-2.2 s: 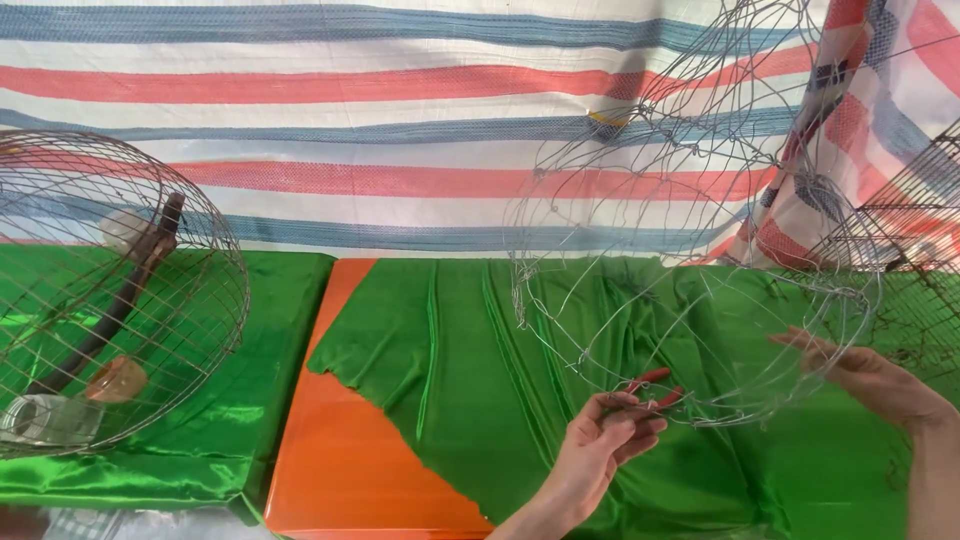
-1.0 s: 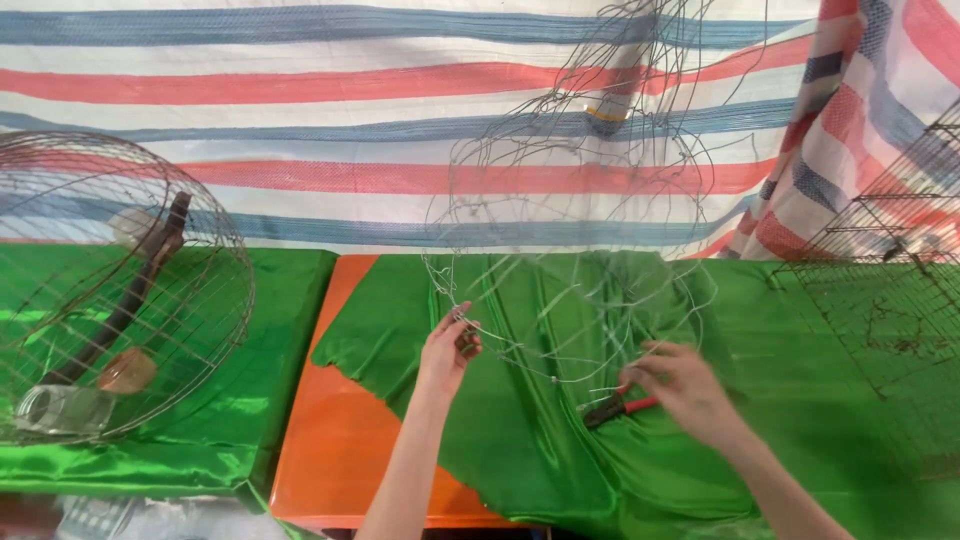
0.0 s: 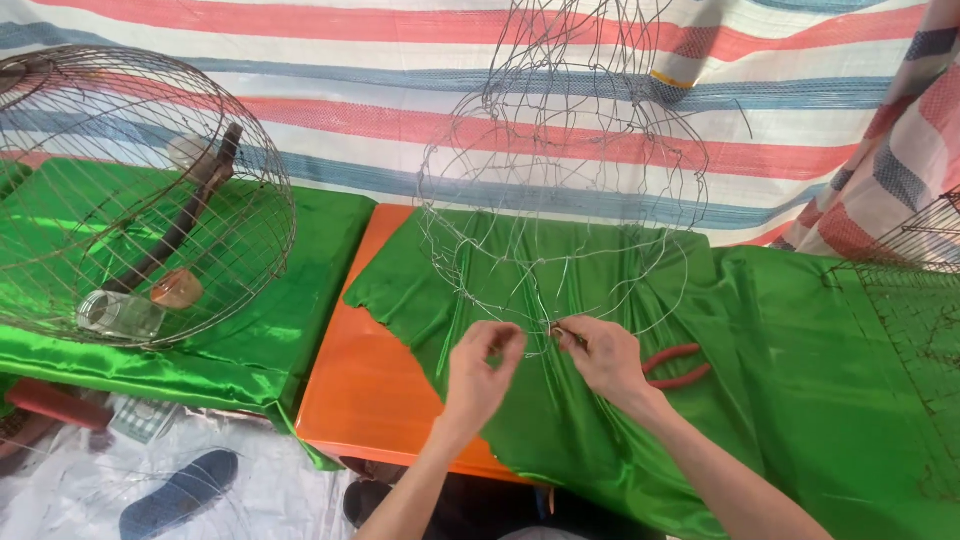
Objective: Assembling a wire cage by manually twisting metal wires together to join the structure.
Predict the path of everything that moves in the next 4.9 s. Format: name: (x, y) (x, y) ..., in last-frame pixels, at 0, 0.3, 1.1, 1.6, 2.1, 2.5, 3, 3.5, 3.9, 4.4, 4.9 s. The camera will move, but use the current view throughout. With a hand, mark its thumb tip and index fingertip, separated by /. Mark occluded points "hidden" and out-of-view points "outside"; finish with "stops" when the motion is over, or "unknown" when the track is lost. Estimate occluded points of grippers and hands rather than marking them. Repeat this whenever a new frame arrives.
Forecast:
left hand: (521, 341)/(520, 335) (550, 327)/(546, 317) (681, 403)/(640, 379) (686, 360)/(677, 360) (683, 338)/(678, 341) (692, 319)/(682, 290) (685, 351)/(674, 350) (510, 341)/(500, 346) (491, 358)/(490, 355) (497, 366)/(489, 367) (505, 366)/(510, 355)
right hand: (563, 332)/(555, 334) (558, 333)/(553, 333) (561, 331)/(556, 333) (538, 338)/(536, 338) (538, 335)/(535, 335) (542, 335)/(535, 333) (535, 335)/(527, 335) stops

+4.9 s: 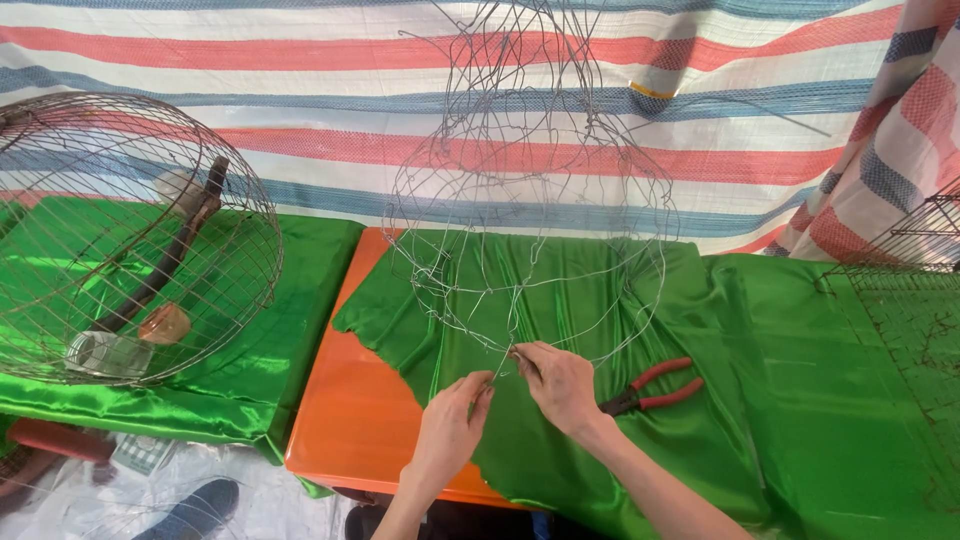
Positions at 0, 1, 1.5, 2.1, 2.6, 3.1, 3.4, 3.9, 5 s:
left hand: (488, 391)/(493, 379) (493, 348)/(509, 340) (490, 327)/(507, 312) (491, 313)/(511, 299) (491, 323)/(505, 296) (514, 319)/(527, 298) (513, 325)/(525, 309) (513, 350)/(534, 325) (516, 360)/(545, 338)
right hand: (515, 358)/(513, 353) (520, 356)/(516, 357) (519, 355)/(513, 353) (519, 349)/(513, 349) (520, 348)/(513, 349) (521, 349)/(514, 358) (526, 356)/(525, 360) (514, 359)/(521, 343) (512, 197)/(538, 180)

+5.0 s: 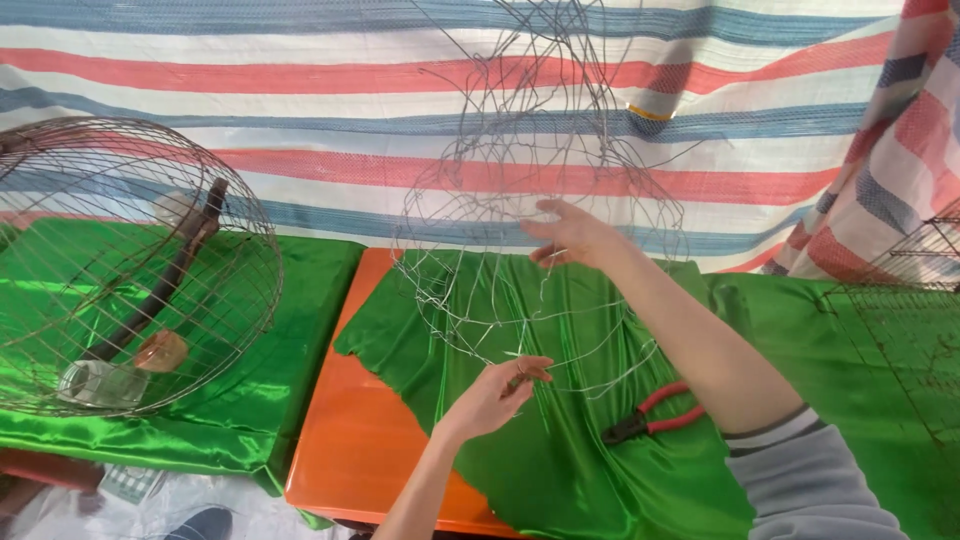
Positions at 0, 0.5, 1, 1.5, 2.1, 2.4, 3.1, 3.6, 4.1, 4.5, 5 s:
left hand: (526, 390)/(555, 366) (531, 383)/(552, 372) (523, 362)/(548, 347) (521, 365)/(545, 357) (520, 360)/(545, 352) (521, 358)/(546, 352) (520, 365)/(543, 359) (522, 369)/(546, 364) (526, 359)/(549, 352) (529, 356)/(552, 348) (530, 358)/(545, 340)
right hand: (518, 224)/(543, 204) (579, 216)/(572, 220) (594, 186)/(592, 198) (603, 187)/(585, 193) (576, 218)/(565, 226) (593, 220)/(576, 233) (622, 218)/(604, 216) (612, 250)/(612, 224) (655, 378)/(627, 348) (601, 375)/(590, 334) (542, 379)/(547, 342)

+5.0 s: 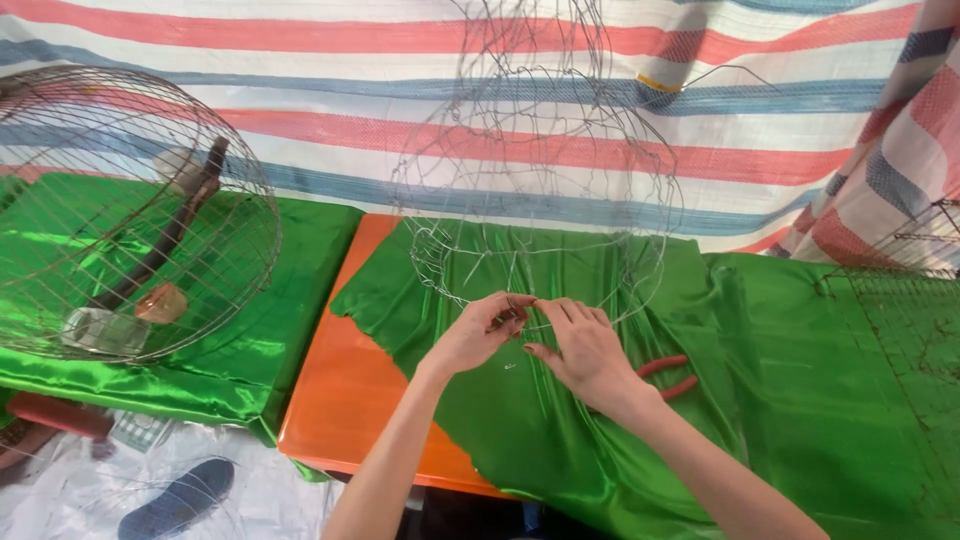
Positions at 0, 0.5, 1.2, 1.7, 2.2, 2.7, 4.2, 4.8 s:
left hand: (517, 324)/(533, 306) (520, 320)/(524, 281) (519, 346)/(520, 339) (517, 343)/(525, 340) (508, 332)/(511, 313) (454, 287)/(483, 293) (460, 282)/(469, 277) (510, 326)/(511, 317)
right hand: (527, 344)/(535, 308) (521, 330)/(522, 317) (516, 321)/(524, 321) (518, 320)/(523, 321) (521, 317)/(525, 320) (519, 319)/(521, 322) (532, 312)/(536, 311) (531, 297)/(537, 295)

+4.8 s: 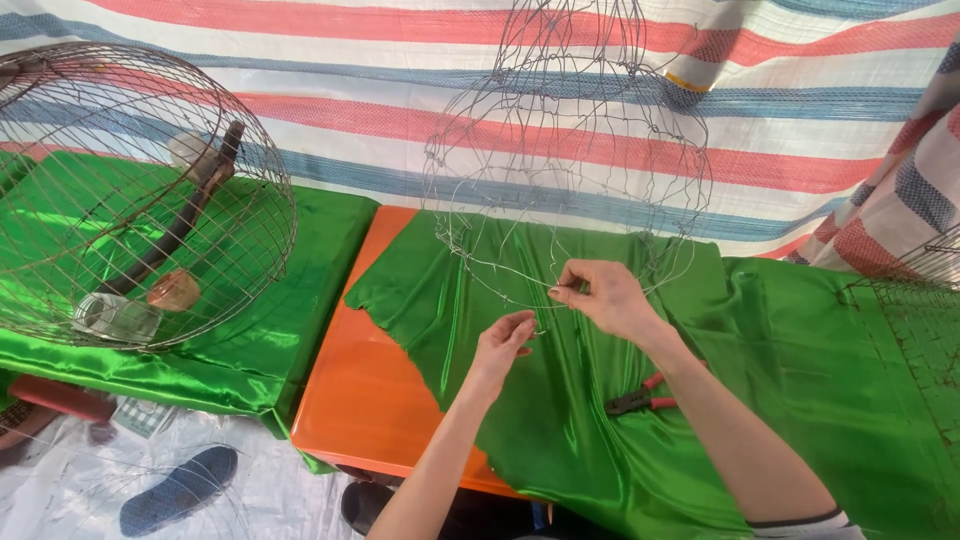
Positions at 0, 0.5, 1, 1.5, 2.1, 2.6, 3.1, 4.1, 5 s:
left hand: (531, 324)/(531, 315) (534, 328)/(536, 321) (536, 315)/(539, 316) (532, 294)/(539, 288) (541, 294)/(538, 285) (541, 311)/(550, 306) (548, 305)/(553, 308) (536, 290)/(544, 296) (531, 309)/(535, 282)
right hand: (556, 296)/(562, 294) (555, 292)/(558, 295) (558, 285)/(564, 290) (562, 293)/(565, 296) (557, 296)/(558, 302) (553, 296)/(554, 304) (553, 306)/(552, 314) (548, 305)/(549, 310) (543, 310)/(540, 311)

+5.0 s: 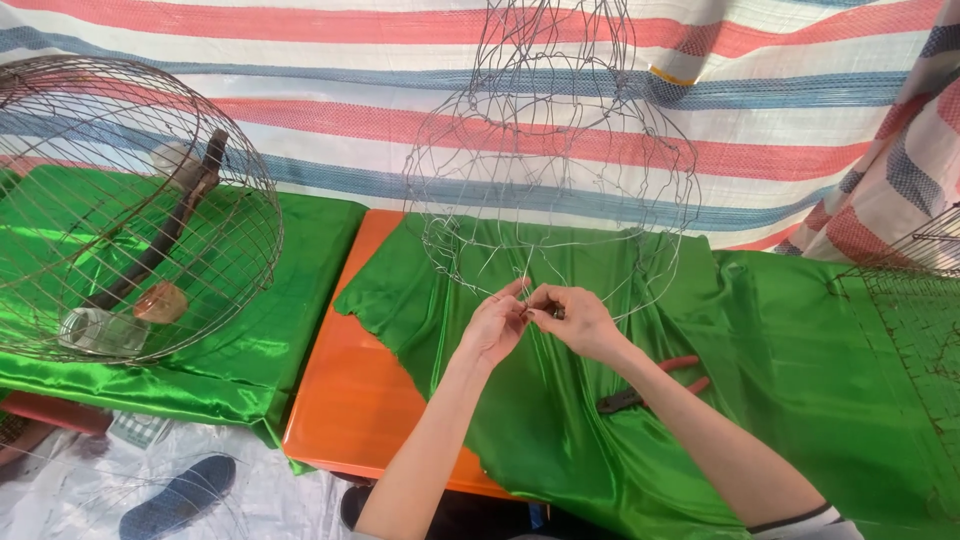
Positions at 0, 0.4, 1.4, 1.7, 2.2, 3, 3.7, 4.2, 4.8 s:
left hand: (521, 311)/(525, 283) (523, 313)/(525, 266) (510, 301)/(504, 286) (514, 285)/(519, 269) (524, 325)/(533, 305) (541, 365)/(547, 352) (495, 302)/(510, 298) (529, 333)/(519, 303) (529, 323)/(520, 307)
right hand: (530, 313)/(527, 314) (531, 314)/(528, 316) (536, 322)/(521, 306) (533, 319)/(519, 308) (532, 321)/(526, 330) (532, 314)/(528, 320) (517, 311)/(524, 307) (523, 310)/(538, 300) (519, 307)/(543, 302)

